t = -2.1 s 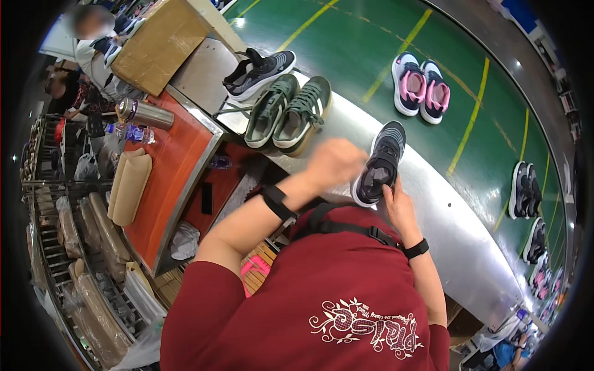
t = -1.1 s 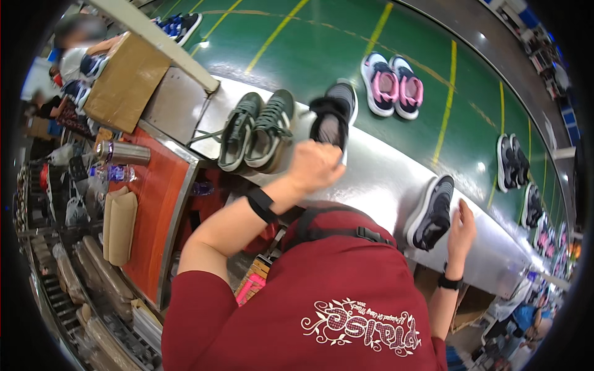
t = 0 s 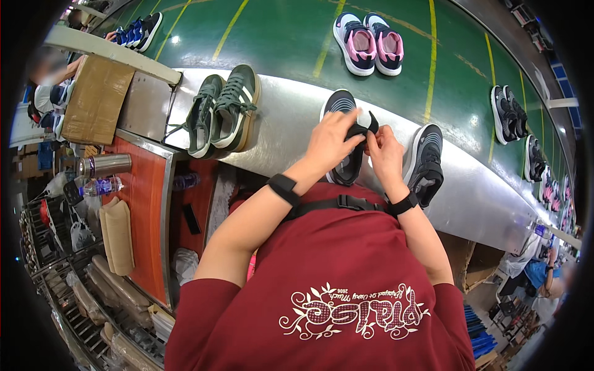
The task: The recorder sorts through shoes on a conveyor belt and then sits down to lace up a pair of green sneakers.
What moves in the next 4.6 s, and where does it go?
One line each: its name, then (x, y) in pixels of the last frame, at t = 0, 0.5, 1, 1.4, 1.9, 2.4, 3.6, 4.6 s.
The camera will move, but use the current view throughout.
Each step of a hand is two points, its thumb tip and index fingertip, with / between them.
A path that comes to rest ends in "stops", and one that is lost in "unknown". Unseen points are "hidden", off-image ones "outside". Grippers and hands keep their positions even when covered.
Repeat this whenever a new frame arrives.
black strap sneaker with white sole: (424, 165) (424, 165) (424, 165) (424, 165) (424, 165) (424, 165) (445, 148) (522, 122)
black strap sneaker with white sole: (343, 136) (338, 128) (342, 130) (347, 130) (350, 130) (346, 128) (423, 141) (494, 119)
left hand: (355, 135)/(352, 111) (349, 162)/(355, 151) (346, 118)/(334, 126) (351, 127)/(346, 140) (350, 143)/(333, 155) (342, 135)/(327, 148) (305, 170)/(301, 168) (188, 152)/(181, 143)
right hand: (369, 132)/(374, 140) (376, 138)/(368, 133) (326, 165)/(341, 168) (341, 162)/(351, 170) (342, 162)/(353, 171) (335, 159)/(350, 168) (423, 176)/(435, 171) (358, 159)/(364, 138)

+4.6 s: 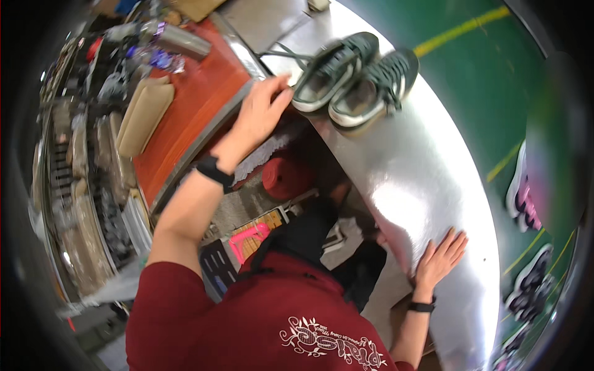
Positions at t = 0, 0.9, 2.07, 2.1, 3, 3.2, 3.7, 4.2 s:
round red plastic stool: (289, 177) (292, 175) (348, 183) (348, 184) (373, 184) stops
green sneaker with white stripes: (332, 72) (332, 72) (332, 72) (332, 72) (332, 72) (332, 72) (340, 65) (343, 63)
green shoelace: (338, 53) (338, 53) (338, 53) (338, 53) (338, 53) (338, 53) (342, 49) (346, 44)
left hand: (287, 94)/(285, 75) (298, 190)/(289, 176) (353, 200)/(364, 179) (356, 201)/(368, 182) (323, 176)/(329, 169) (307, 114)/(304, 86) (328, 79)/(334, 59) (323, 98)/(334, 81)
right hand: (433, 241)/(454, 229) (466, 248)/(485, 246) (441, 230)/(466, 230) (439, 228)/(466, 229) (439, 222)/(463, 228) (444, 213)/(468, 219) (449, 213)/(473, 218) (453, 215)/(476, 217)

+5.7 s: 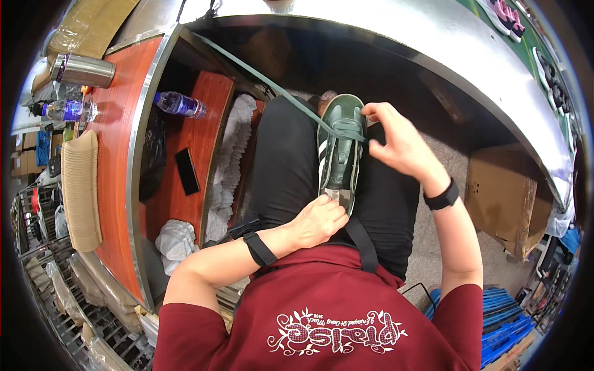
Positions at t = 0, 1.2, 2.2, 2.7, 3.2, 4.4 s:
green sneaker with white stripes: (340, 153) (343, 153) (350, 156) (347, 162) stops
green shoelace: (343, 131) (337, 130) (334, 135) (342, 131) (344, 137) (358, 133)
left hand: (337, 225)/(338, 221) (341, 224)/(341, 221) (344, 226)/(342, 223) (300, 53)/(300, 42) (94, 139)/(103, 121) (356, 159)/(359, 145)
right hand: (373, 137)/(368, 114) (417, 111)/(417, 112) (423, 145)/(415, 151) (533, 153)/(526, 102) (571, 212)/(572, 198) (378, 158)/(379, 154)

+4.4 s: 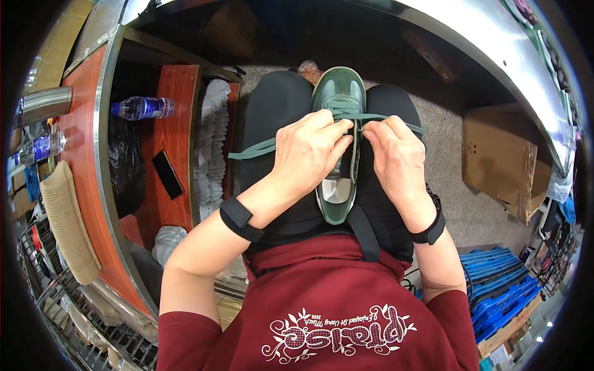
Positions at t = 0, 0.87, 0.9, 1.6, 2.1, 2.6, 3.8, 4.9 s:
green sneaker with white stripes: (339, 144) (343, 145) (343, 145) (362, 141) (368, 141) (355, 142) (342, 148) (344, 146)
green shoelace: (344, 111) (348, 112) (348, 112) (368, 113) (375, 115) (357, 113) (349, 121) (353, 113)
left hand: (345, 139)/(347, 123) (351, 139)/(351, 126) (351, 139)/(351, 126) (350, 182)/(361, 145) (356, 180)/(367, 146) (350, 146)/(351, 133) (318, 155)/(322, 145) (329, 129)/(335, 121)
right hand: (370, 135)/(371, 131) (372, 128)/(373, 129) (373, 130)/(374, 131) (388, 145)/(392, 123) (398, 146)/(396, 126) (377, 148)/(379, 130) unknown

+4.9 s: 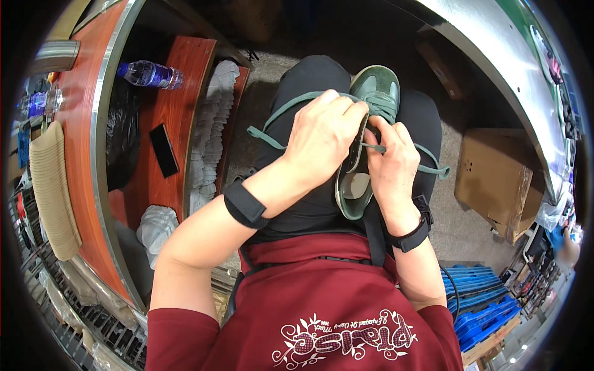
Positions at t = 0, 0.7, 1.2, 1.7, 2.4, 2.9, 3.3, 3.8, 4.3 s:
green shoelace: (379, 109) (374, 118) (379, 108) (380, 126) (374, 123) (375, 115) (371, 116) (400, 137) (377, 126)
left hand: (353, 121)/(361, 114) (351, 110)/(362, 88) (402, 164)/(405, 150) (154, 110)/(178, 123) (346, 150)/(358, 136) (369, 149)/(379, 133) (361, 150)/(365, 147) (380, 124)/(385, 113) (338, 165)/(358, 143)
right hand: (368, 135)/(373, 119) (470, 191)/(460, 176) unknown

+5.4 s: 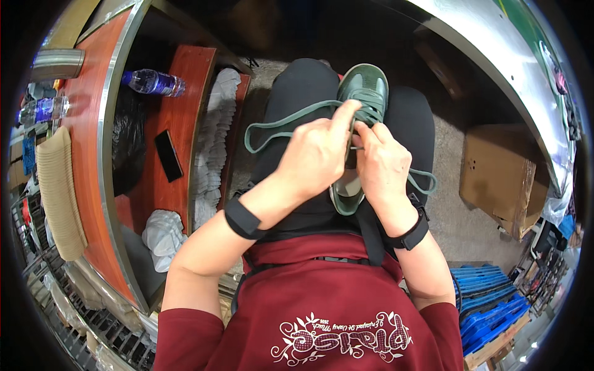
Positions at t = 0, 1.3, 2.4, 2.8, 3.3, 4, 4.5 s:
green shoelace: (368, 109) (364, 125) (369, 125) (366, 121) (377, 125) (372, 125) (367, 123)
left hand: (349, 130)/(358, 104) (411, 193)/(402, 196) (361, 182)/(370, 173) (362, 182)/(365, 179) (347, 171)/(359, 163) (356, 135)/(365, 125) (344, 161)/(359, 145)

